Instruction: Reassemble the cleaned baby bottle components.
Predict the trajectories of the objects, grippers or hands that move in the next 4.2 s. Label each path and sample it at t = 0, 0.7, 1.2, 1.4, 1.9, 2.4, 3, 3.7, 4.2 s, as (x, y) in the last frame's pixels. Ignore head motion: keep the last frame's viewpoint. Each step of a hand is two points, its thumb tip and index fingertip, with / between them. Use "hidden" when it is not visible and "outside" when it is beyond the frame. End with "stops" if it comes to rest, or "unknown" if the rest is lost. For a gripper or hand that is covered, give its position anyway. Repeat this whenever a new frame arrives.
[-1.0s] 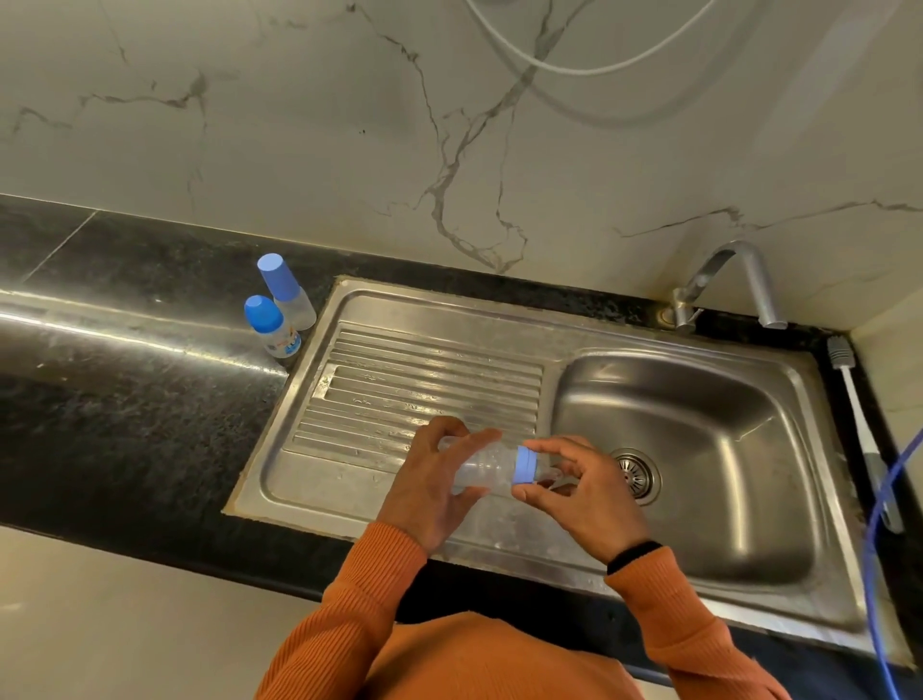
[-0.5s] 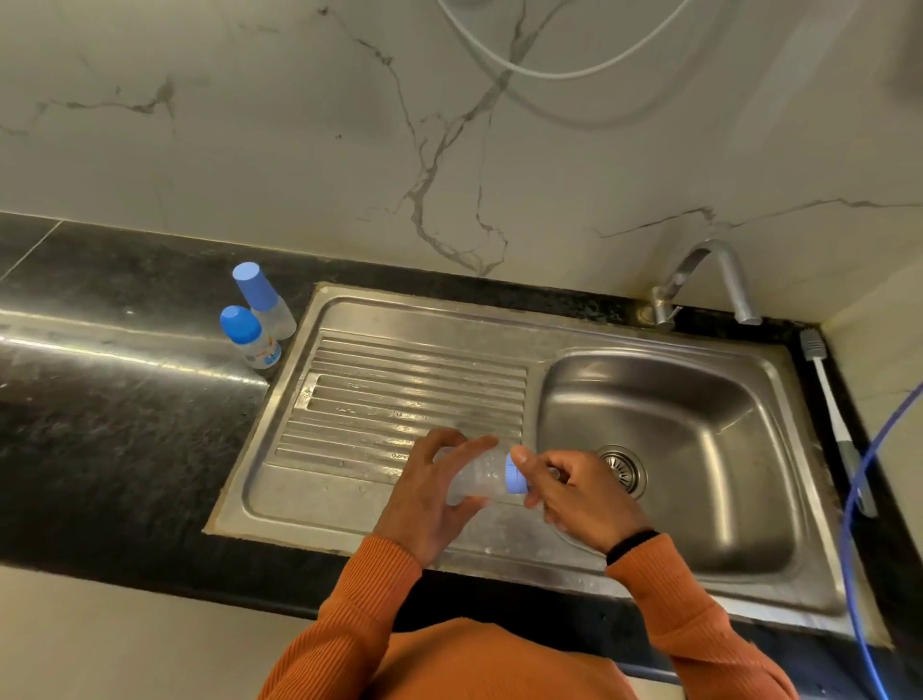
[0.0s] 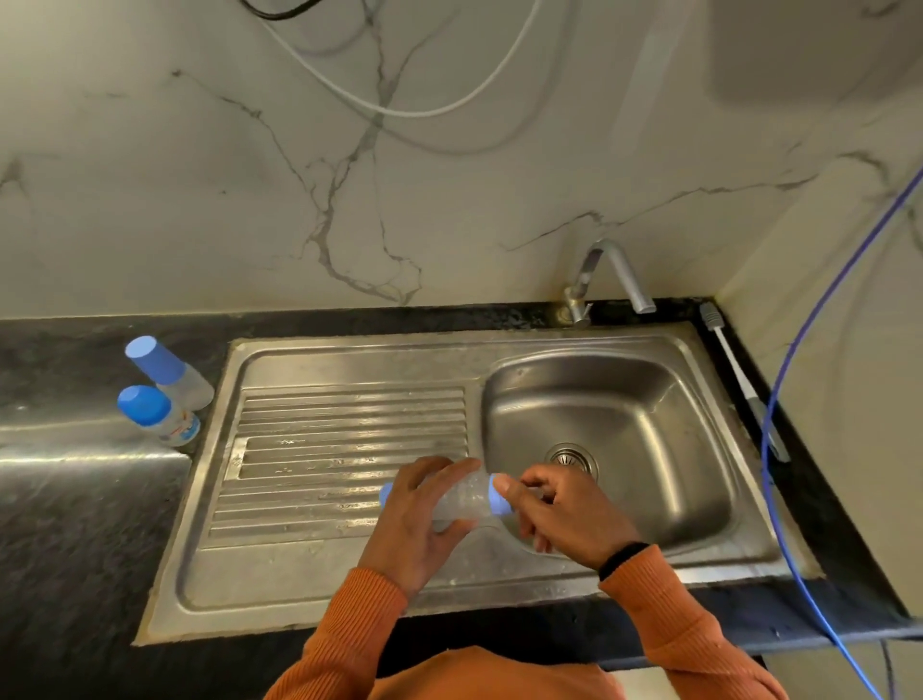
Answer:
clear baby bottle: (457, 497) (424, 496) (294, 518) (326, 508) (505, 453) (500, 445) (496, 453) (509, 474) (344, 520)
blue screw ring with nipple: (499, 495) (464, 490) (296, 477) (325, 470) (535, 454) (549, 438) hidden hidden hidden
light blue bottle cap: (387, 495) (387, 495) (387, 495) (407, 500) (610, 463) (609, 438) (581, 450) (559, 433) (325, 464)
left hand: (477, 523)/(477, 460) (440, 523)/(436, 460) (324, 510)/(293, 495) (354, 504)/(321, 486) (535, 465)/(513, 434) (529, 473)/(512, 416) (520, 476)/(507, 416) (540, 496)/(512, 448) (365, 524)/(327, 483)
right hand: (498, 477)/(514, 505) (452, 496)/(457, 489) (384, 533)/(376, 467) (414, 507)/(400, 475) (606, 475)/(621, 468) (611, 461)/(616, 420) (601, 471)/(594, 418) (562, 439)/(572, 404) (350, 503)/(359, 485)

